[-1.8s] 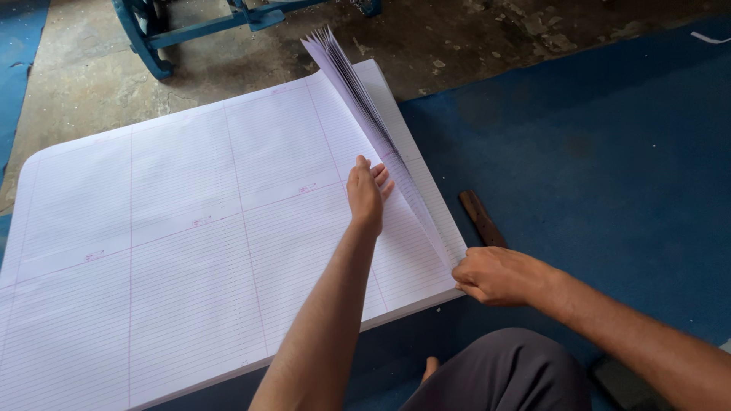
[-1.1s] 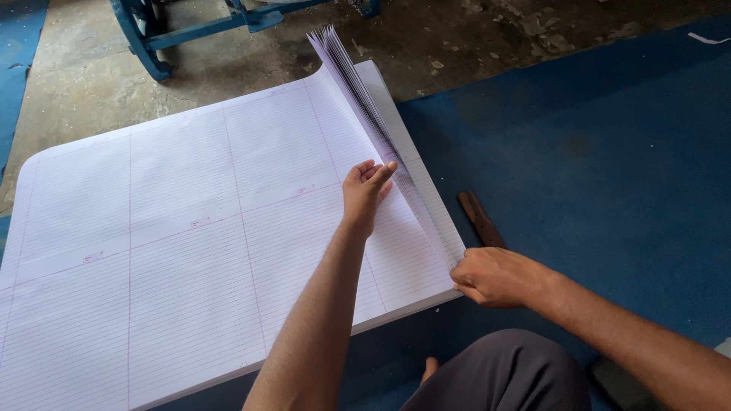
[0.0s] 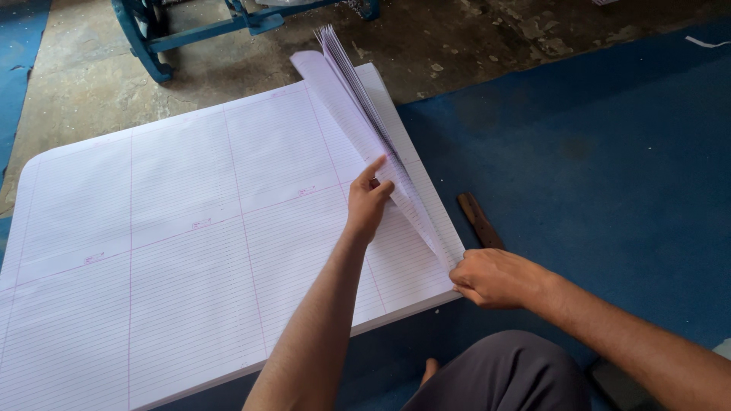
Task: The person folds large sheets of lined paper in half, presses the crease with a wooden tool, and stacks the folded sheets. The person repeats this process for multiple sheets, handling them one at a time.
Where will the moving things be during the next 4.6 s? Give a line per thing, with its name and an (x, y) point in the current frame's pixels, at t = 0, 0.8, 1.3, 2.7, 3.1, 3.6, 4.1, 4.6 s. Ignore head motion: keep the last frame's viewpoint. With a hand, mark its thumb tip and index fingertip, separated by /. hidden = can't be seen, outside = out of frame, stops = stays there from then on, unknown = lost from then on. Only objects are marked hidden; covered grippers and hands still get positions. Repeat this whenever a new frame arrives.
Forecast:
left hand: (392, 185)/(383, 159) (398, 171)/(388, 165) (394, 175)/(396, 182) (396, 170)/(396, 169) (391, 174)/(396, 183) (390, 172)/(394, 183) (386, 169)/(392, 178) (366, 164)/(369, 161)
right hand: (455, 289)/(474, 294) (455, 289)/(473, 294) (455, 289)/(474, 295) (455, 289)/(472, 294) (457, 290)/(477, 297) (455, 297)/(487, 279) (394, 213)/(423, 195) (429, 217)/(431, 206)

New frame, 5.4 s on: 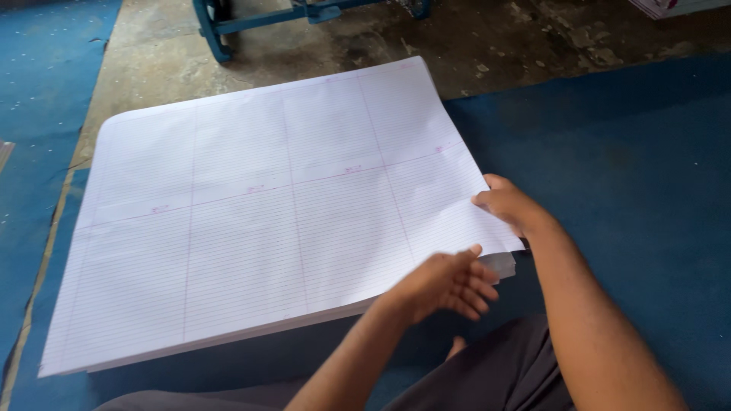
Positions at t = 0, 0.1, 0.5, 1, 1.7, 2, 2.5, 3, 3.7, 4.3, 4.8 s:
bunch of large lined paper sheets: (280, 188) (285, 188) (287, 192) (289, 192) (289, 190) (291, 187) (295, 188) (293, 188) (325, 180) (351, 171) (344, 175)
left hand: (475, 246)/(490, 282) (462, 254)/(492, 293) (354, 274)/(379, 270) (225, 298)/(240, 305) (66, 330)/(78, 323) (24, 329)/(45, 320) (61, 289)/(70, 294) (66, 282)/(64, 292) (109, 272)/(107, 278) (135, 264)/(136, 270) (148, 261)/(139, 244)
right hand: (476, 199)/(472, 189) (473, 196)/(470, 187) (478, 196)/(473, 189) (477, 201)/(474, 195) (475, 203)/(477, 200) (475, 200)/(478, 193) (482, 181)/(481, 179) (483, 186)/(487, 191) (525, 174)/(530, 175) (550, 154)/(557, 160) (488, 165)/(494, 166)

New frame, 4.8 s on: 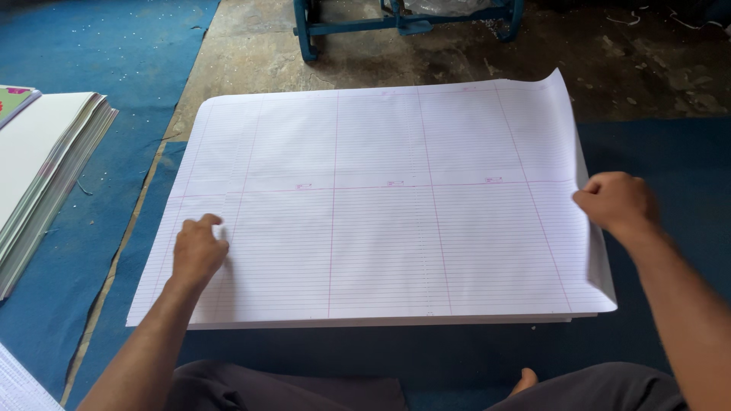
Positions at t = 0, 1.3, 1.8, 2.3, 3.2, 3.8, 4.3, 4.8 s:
bunch of large lined paper sheets: (425, 190) (424, 192) (409, 194) (369, 195) (329, 201) stops
left hand: (223, 244)/(217, 225) (355, 197)/(350, 211) (350, 197)/(347, 202) (298, 197)/(294, 201) (238, 203)/(231, 207) (230, 203)/(226, 208) (229, 204)/(226, 209) (225, 207)/(209, 197)
right hand: (578, 201)/(584, 203) (373, 222)/(380, 228) (352, 227)/(365, 229) (416, 193)/(429, 168) (386, 204)/(409, 170) (381, 204)/(405, 171) (382, 199)/(404, 172) (395, 194)/(405, 166)

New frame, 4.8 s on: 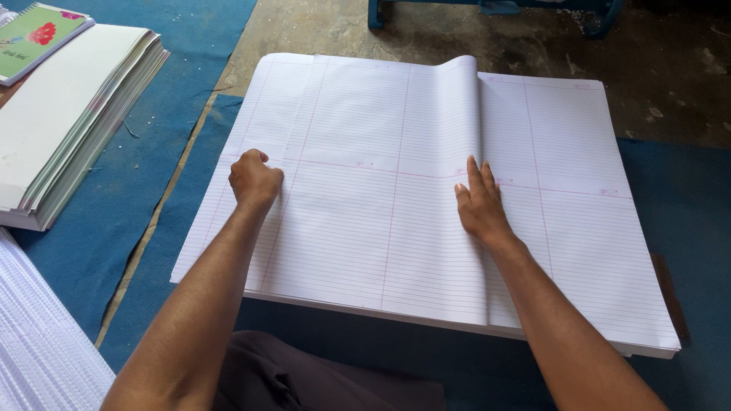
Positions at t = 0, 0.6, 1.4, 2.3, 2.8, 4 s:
flat wooden creasing tool: (670, 298) (670, 298) (670, 298) (670, 298) (660, 294) (480, 210)
left hand: (278, 173)/(263, 161) (278, 175)/(276, 161) (347, 193)/(338, 163) (377, 217)/(352, 167) stops
right hand: (459, 185)/(473, 156) (454, 192)/(469, 162) (485, 171)/(485, 168) (658, 241)/(660, 242) (658, 293)/(677, 298) (487, 218)/(466, 190)

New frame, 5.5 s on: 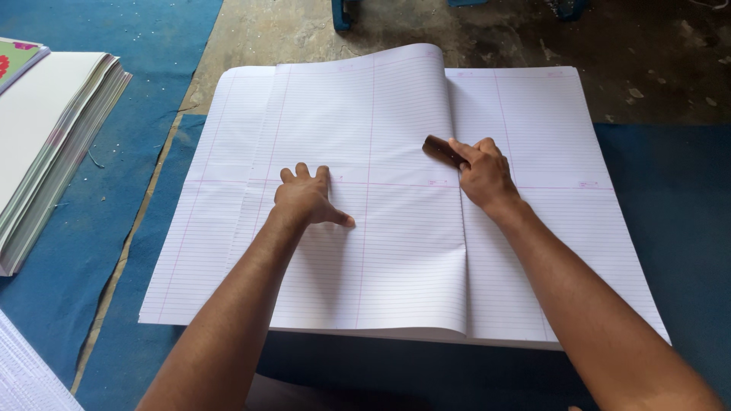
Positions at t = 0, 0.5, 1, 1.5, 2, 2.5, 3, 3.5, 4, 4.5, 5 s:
flat wooden creasing tool: (452, 158) (449, 120) (448, 90) (447, 70) (445, 76) (449, 104) (451, 144) (454, 179) (455, 215) (462, 260) (470, 295)
right hand: (464, 165)/(451, 142) (458, 129)/(450, 106) (455, 102)/(453, 78) (457, 82)/(455, 60) (453, 89)/(451, 67) (456, 114)/(451, 91) (456, 150)/(447, 127) (459, 185)/(444, 161) (465, 221)/(444, 199) (470, 265)/(443, 244) (480, 295)/(451, 281)

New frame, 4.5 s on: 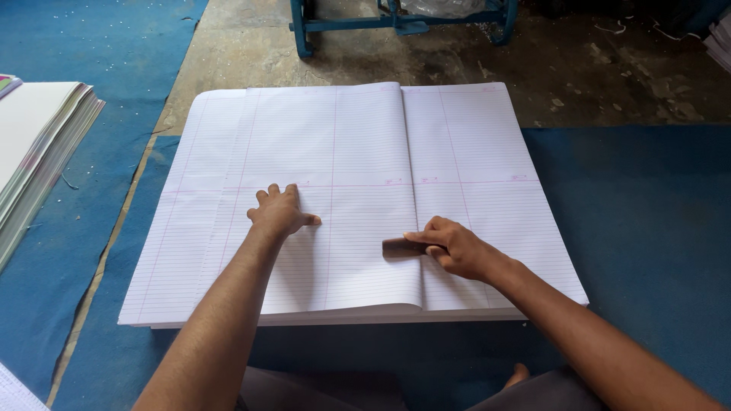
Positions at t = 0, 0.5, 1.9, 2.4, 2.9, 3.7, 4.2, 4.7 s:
bunch of large lined paper sheets: (322, 192) (323, 191) (325, 192) (326, 193) (324, 193) (322, 194) (363, 190) (394, 190)
flat wooden creasing tool: (418, 247) (426, 275) (443, 253) (508, 199) (506, 203) (513, 213) (513, 213) hidden
left hand: (321, 223)/(293, 191) (322, 223)/(294, 191) (321, 219)/(293, 186) (320, 219)/(294, 188) (288, 205)/(278, 194) (217, 217)/(218, 219) (260, 213)/(263, 215) (300, 211)/(299, 206)
right hand: (427, 254)/(403, 237) (436, 278)/(412, 268) (454, 263)/(432, 241) (511, 211)/(513, 188) (505, 211)/(506, 194) (405, 196)/(415, 193) (444, 179)/(446, 184) (453, 165)/(463, 177)

